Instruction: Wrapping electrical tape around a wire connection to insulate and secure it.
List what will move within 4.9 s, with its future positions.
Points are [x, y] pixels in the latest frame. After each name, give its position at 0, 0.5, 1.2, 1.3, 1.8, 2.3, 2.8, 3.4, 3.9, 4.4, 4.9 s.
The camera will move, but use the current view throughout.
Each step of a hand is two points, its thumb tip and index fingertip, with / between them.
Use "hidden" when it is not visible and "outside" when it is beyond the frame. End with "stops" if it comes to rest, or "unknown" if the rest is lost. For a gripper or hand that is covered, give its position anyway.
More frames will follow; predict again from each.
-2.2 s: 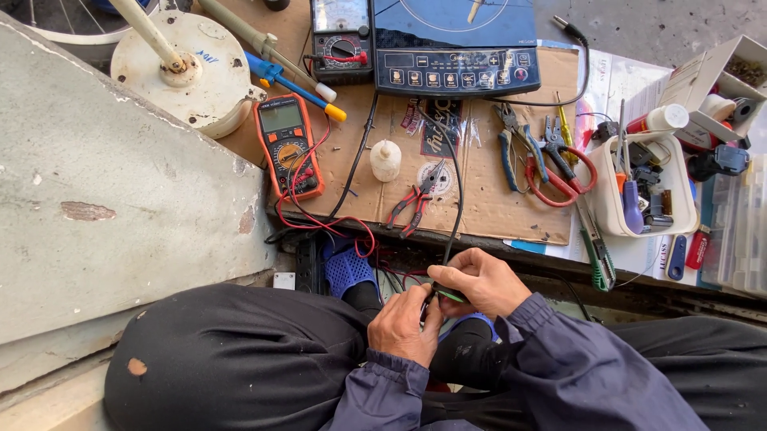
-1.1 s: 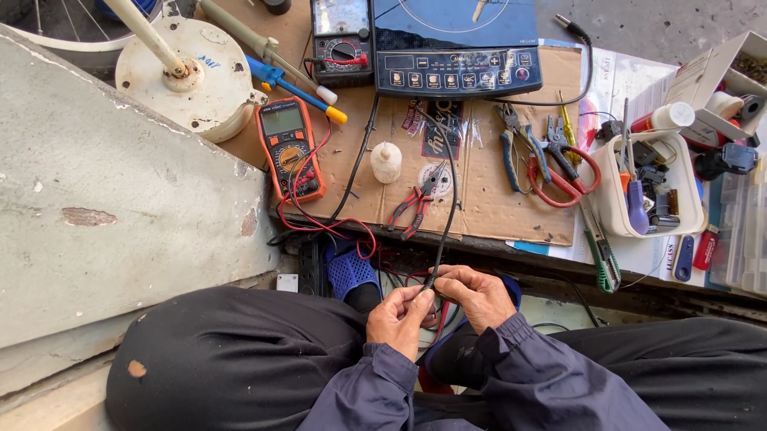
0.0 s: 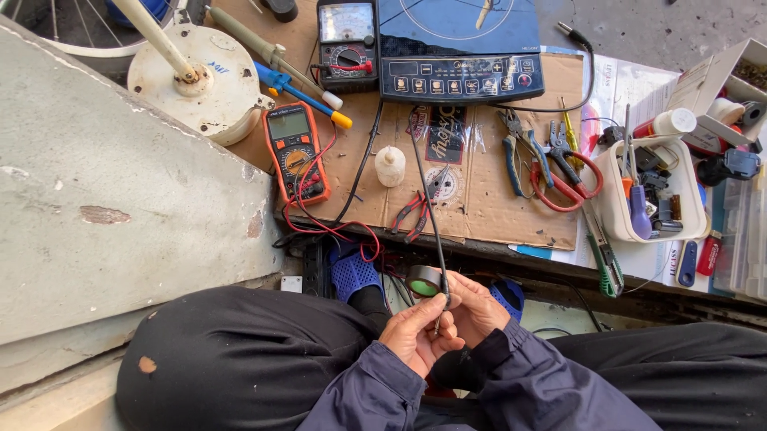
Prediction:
black electrical tape roll with green core: [423, 280] [428, 276] [448, 297] [446, 299] [457, 298] [475, 295] [510, 291] [500, 238] [465, 234] [479, 254] [539, 266]
black audio cable with jack plugs: [433, 218] [445, 214] [462, 217] [466, 217] [488, 179] [467, 172] [526, 258] [545, 225] [524, 206] [505, 205] [520, 208]
left hand: [435, 298]/[455, 298] [429, 301]/[426, 287] [430, 295]/[427, 284] [426, 292]/[429, 285] [418, 283]/[404, 240] [388, 252]/[384, 230] [518, 280]/[524, 254] [468, 258]/[462, 239] [429, 253]/[433, 238] [446, 264]/[448, 257] [496, 272]/[498, 260]
right hand: [453, 279]/[431, 275] [470, 247]/[448, 241] [446, 281]/[445, 285] [449, 283]/[442, 270] [432, 257]/[419, 228] [442, 262]/[440, 232] [548, 289]/[555, 273] [502, 265]/[511, 257] [446, 268]/[451, 263] [548, 257]/[523, 230] [521, 287]/[528, 252]

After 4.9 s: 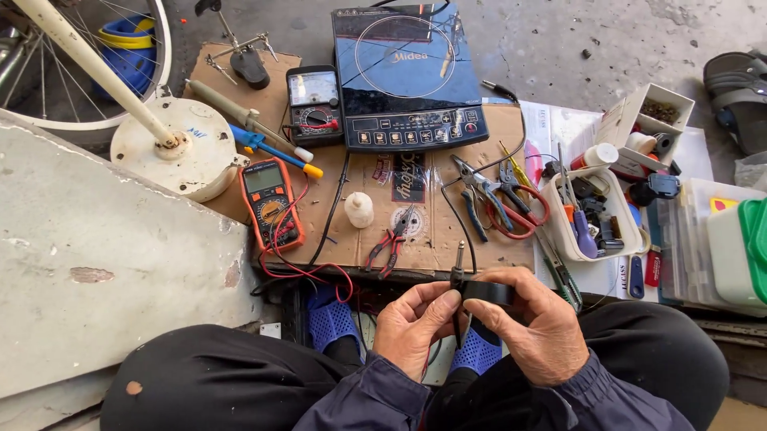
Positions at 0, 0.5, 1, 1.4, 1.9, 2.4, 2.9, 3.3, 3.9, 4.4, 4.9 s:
black electrical tape roll with green core: [488, 293] [472, 303] [467, 313] [454, 291] [429, 258] [447, 284] [467, 313] [467, 314] [435, 271] [430, 264] [452, 303]
black audio cable with jack plugs: [467, 239] [472, 241] [463, 247] [459, 239] [462, 236] [459, 230] [458, 231] [462, 229] [465, 225] stops
left hand: [450, 302]/[453, 290] [466, 315]/[471, 303] [454, 322]/[465, 317] [473, 340]/[442, 262] [438, 262]/[435, 262] [450, 267]/[423, 262] [458, 350]/[449, 294] [482, 354]/[450, 278] [427, 238]/[419, 244] [427, 230]/[416, 218] [460, 333]/[457, 254]
right hand: [473, 315]/[477, 280] [462, 325]/[477, 297] [498, 314]/[486, 305] [480, 287]/[477, 294] [467, 287]/[461, 285] [468, 285]/[462, 282] [472, 278]/[469, 278] [465, 278]/[462, 278] [457, 271]/[450, 272] [457, 269]/[454, 273] [470, 260]/[468, 261]

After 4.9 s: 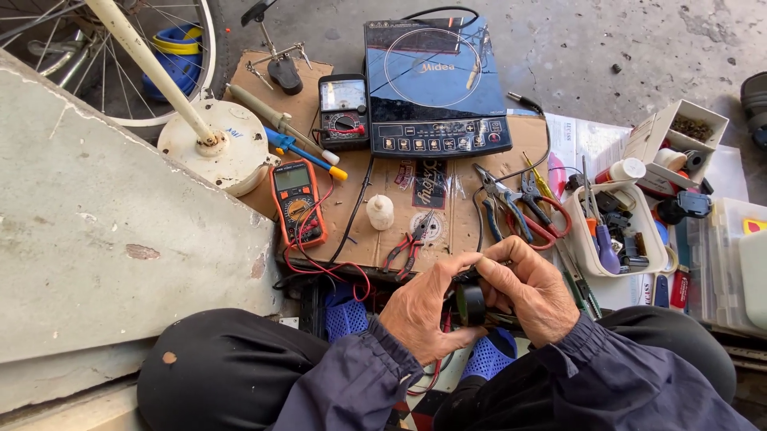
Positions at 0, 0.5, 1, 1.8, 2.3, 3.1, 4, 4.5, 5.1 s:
black electrical tape roll with green core: [469, 304] [474, 308] [434, 265] [447, 272] [473, 306] [429, 269] [441, 290] [447, 307] [431, 304]
black audio cable with jack plugs: [479, 227] [480, 227] [483, 227] [474, 232] [478, 229] [478, 229] [489, 234] [492, 238] [499, 250]
left hand: [476, 334]/[476, 257] [462, 327]/[474, 279] [446, 288]/[435, 263] [451, 278]/[446, 286] [464, 332]/[447, 264] [430, 267]/[435, 270] [436, 307]/[433, 291] [435, 314]/[430, 304] [403, 308]/[404, 297]
right hand: [487, 265]/[485, 266] [488, 272]/[471, 265] [475, 288]/[463, 280] [475, 292]/[468, 285] [478, 275]/[474, 269] [471, 286]/[464, 277] [457, 270]/[447, 260] [445, 274]/[438, 281] [455, 281]/[413, 286]

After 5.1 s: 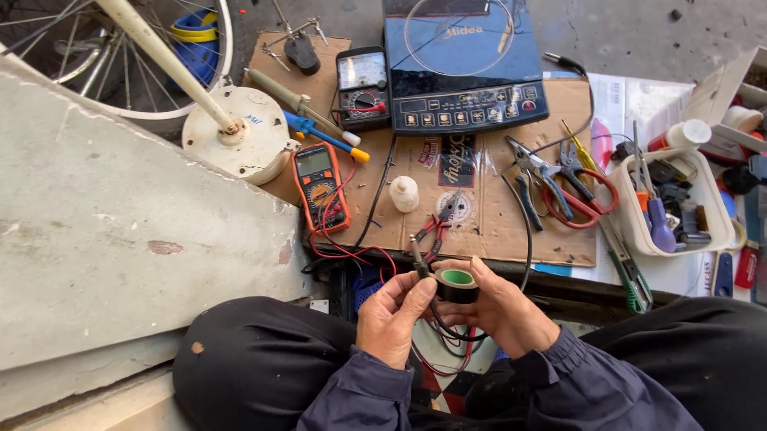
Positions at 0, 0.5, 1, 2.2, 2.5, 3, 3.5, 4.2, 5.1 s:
black electrical tape roll with green core: [457, 285] [458, 293] [457, 303] [440, 311] [439, 308] [437, 302] [457, 286] [456, 290] [431, 331]
black audio cable with jack plugs: [527, 227] [532, 233] [527, 234] [567, 239] [557, 234] [522, 228] [525, 235] [529, 243] [537, 233]
left hand: [427, 289]/[429, 278] [429, 297]/[428, 269] [419, 278]/[429, 267] [443, 278]/[446, 271] [461, 307]/[460, 268] [466, 324]/[468, 293] [455, 329]/[446, 272] [457, 319]/[462, 272] [439, 348]/[438, 296]
right hand: [481, 261]/[438, 267] [449, 300]/[444, 286] [467, 291]/[454, 286] [475, 317]/[478, 298] [481, 308]/[473, 287] [487, 324]/[478, 332] [480, 328]/[468, 328] [469, 334]/[459, 335] [465, 331]/[463, 313]

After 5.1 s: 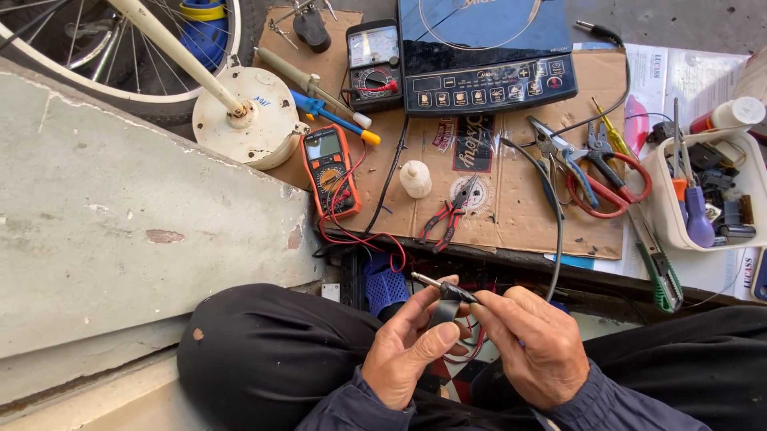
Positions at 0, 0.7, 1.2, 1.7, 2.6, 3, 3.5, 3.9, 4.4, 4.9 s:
black electrical tape roll with green core: [443, 316] [450, 284] [453, 284] [462, 286] [460, 317] [467, 326] [474, 316] [505, 300] [475, 247] [459, 250]
black audio cable with jack plugs: [558, 218] [538, 221] [558, 232] [552, 233] [559, 212] [556, 207] [551, 204] [543, 208] [517, 213] [518, 173]
left hand: [451, 333]/[452, 281] [446, 329]/[444, 266] [462, 291]/[454, 279] [471, 311]/[470, 274] [461, 333]/[461, 302] [492, 345]/[463, 303] [423, 303]/[461, 287] [470, 303]/[470, 269] [450, 289]/[450, 268] [423, 275]/[436, 256]
right hand: [478, 316]/[476, 299] [491, 336]/[480, 343] [482, 346]/[473, 320] [480, 326]/[472, 326] [479, 319]/[480, 296] [489, 320]/[480, 294] [491, 314]/[484, 287] [490, 318]/[484, 300] [558, 287]/[513, 296] [482, 220]/[432, 244]

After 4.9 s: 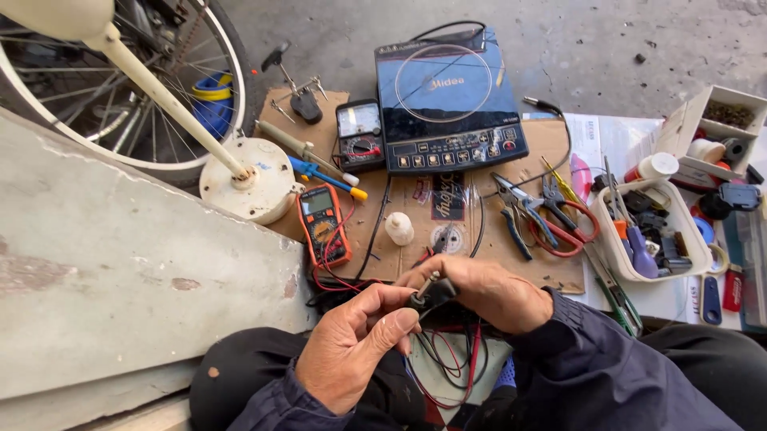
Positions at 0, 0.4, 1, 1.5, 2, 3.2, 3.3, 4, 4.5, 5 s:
black electrical tape roll with green core: [439, 296] [453, 265] [452, 242] [444, 243] [441, 254] [645, 357] [677, 369] [724, 382] [705, 353] [516, 330]
black audio cable with jack plugs: [482, 225] [474, 195] [481, 176] [486, 176] [470, 179] [557, 244] [572, 238] [623, 244] [661, 248] [579, 234]
left hand: [409, 321]/[420, 302] [409, 274]/[418, 245] [417, 243]/[405, 227] [395, 219]/[401, 223] [399, 219]/[395, 212] [590, 326]/[590, 309] [619, 338]/[615, 319] [661, 341]/[679, 327] [650, 332]/[672, 304] [505, 305]/[507, 261]
right hand: [456, 268]/[415, 291] [466, 230]/[426, 242] [457, 239]/[440, 223] [451, 238]/[427, 215] [450, 251]/[428, 225] [652, 352]/[626, 322] [678, 365]/[655, 333] [729, 386]/[706, 338] [687, 354]/[701, 314] [552, 354]/[557, 305]

